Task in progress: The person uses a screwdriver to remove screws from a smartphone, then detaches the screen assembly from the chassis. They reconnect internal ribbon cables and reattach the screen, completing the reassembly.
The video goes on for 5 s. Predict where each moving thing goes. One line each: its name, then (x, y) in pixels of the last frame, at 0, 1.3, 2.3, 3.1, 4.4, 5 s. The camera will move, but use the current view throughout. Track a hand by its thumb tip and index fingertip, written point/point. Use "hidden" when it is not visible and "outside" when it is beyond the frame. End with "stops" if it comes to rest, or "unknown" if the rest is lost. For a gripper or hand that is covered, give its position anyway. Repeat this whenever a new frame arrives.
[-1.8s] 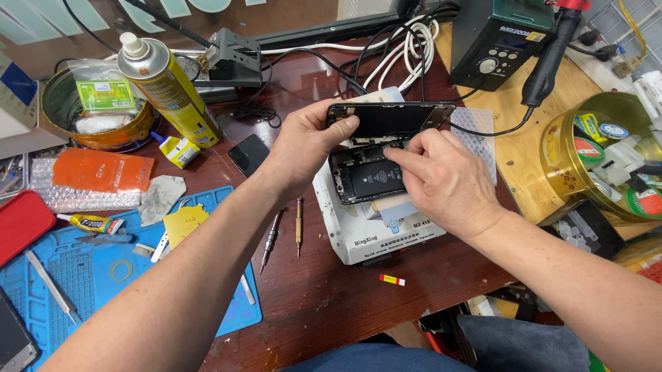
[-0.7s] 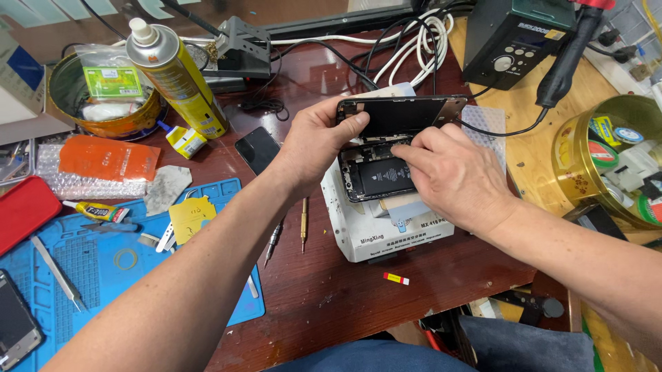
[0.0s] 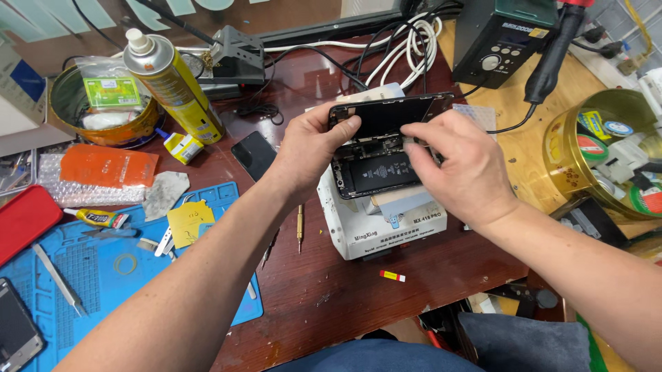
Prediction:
right hand: (410, 147)/(406, 131) (424, 140)/(421, 129) (407, 137)/(405, 139) (408, 132)/(410, 137) (411, 129)/(412, 132) (410, 131)/(410, 137)

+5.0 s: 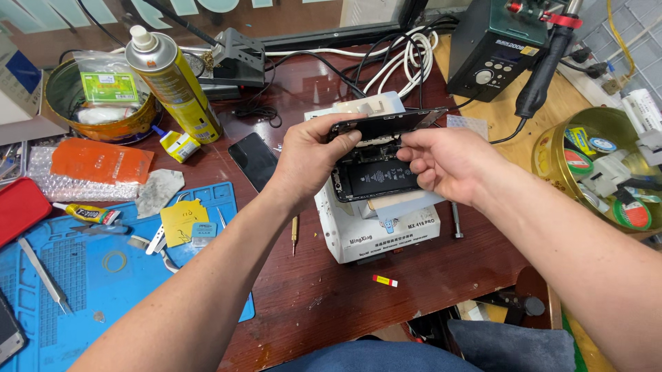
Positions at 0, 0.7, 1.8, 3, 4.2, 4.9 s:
black smartphone screen assembly: (387, 123) (385, 126) (382, 123) (376, 110) (437, 79) (418, 39)
left hand: (358, 137)/(365, 119) (357, 135)/(357, 130) (357, 135)/(357, 126) (354, 123)/(352, 110) (411, 78)/(405, 40) (372, 48)/(374, 8)
right hand: (407, 140)/(408, 146) (414, 136)/(418, 142) (399, 155)/(402, 146) (392, 148)/(378, 116) (505, 83)/(498, 66) (482, 88)/(484, 64)

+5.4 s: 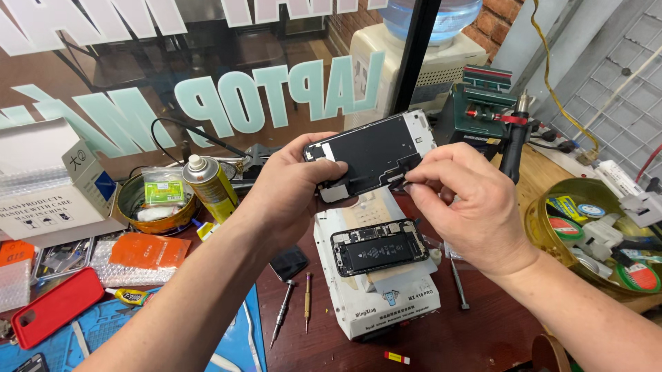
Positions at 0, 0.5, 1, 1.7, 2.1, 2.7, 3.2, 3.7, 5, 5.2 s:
black smartphone screen assembly: (369, 156) (380, 194) (376, 210) stops
left hand: (342, 164)/(345, 140) (357, 200)/(363, 187) (355, 218)/(361, 205) (350, 217)/(355, 205) stops
right hand: (415, 188)/(413, 179) (395, 222)/(395, 217) (392, 240)/(388, 231) (389, 240)/(382, 232) (389, 241)/(380, 232) (387, 243)/(381, 236) (398, 241)/(384, 238) (399, 243)/(387, 239) stops

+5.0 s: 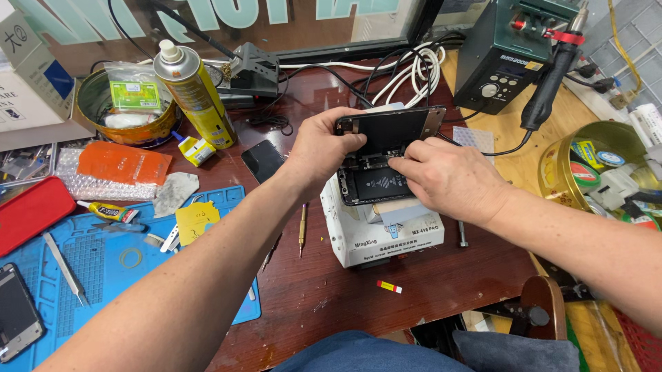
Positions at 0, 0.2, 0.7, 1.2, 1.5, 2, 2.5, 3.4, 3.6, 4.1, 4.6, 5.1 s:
right hand: (410, 179)/(395, 166) (414, 180)/(397, 168) (417, 177)/(393, 164) (417, 181)/(398, 170) (417, 183)/(397, 163) (409, 165)/(407, 152) (400, 167)/(396, 162) (409, 177)/(395, 158) (408, 178)/(393, 161) (407, 177)/(393, 159) (407, 179)/(393, 160) (402, 179)/(395, 167)

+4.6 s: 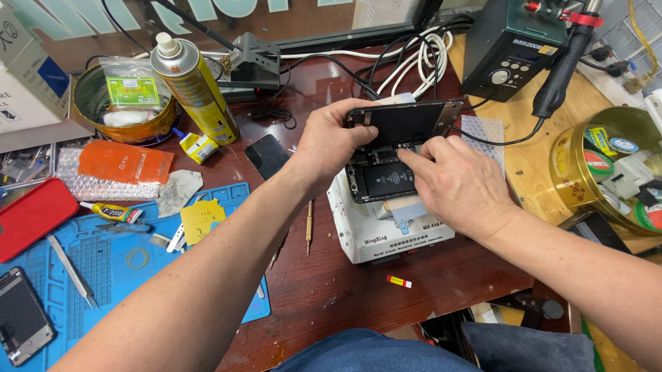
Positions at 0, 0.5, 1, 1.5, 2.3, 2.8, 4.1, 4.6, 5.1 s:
black smartphone screen assembly: (403, 122) (402, 123) (400, 122) (398, 125) (401, 126) (401, 131) (409, 141) (406, 144) (403, 141)
left hand: (376, 133)/(383, 113) (377, 133)/(383, 114) (373, 133)/(381, 113) (372, 135)/(380, 120) (373, 134)/(381, 122) (371, 141)/(381, 127) (369, 156)/(387, 138) (373, 158)/(386, 139) (375, 160)/(385, 142)
right hand: (416, 175)/(401, 156) (411, 175)/(404, 163) (414, 174)/(399, 159) (415, 175)/(402, 158) (418, 181)/(403, 166) (413, 168)/(406, 155) (406, 179)/(401, 157) stops

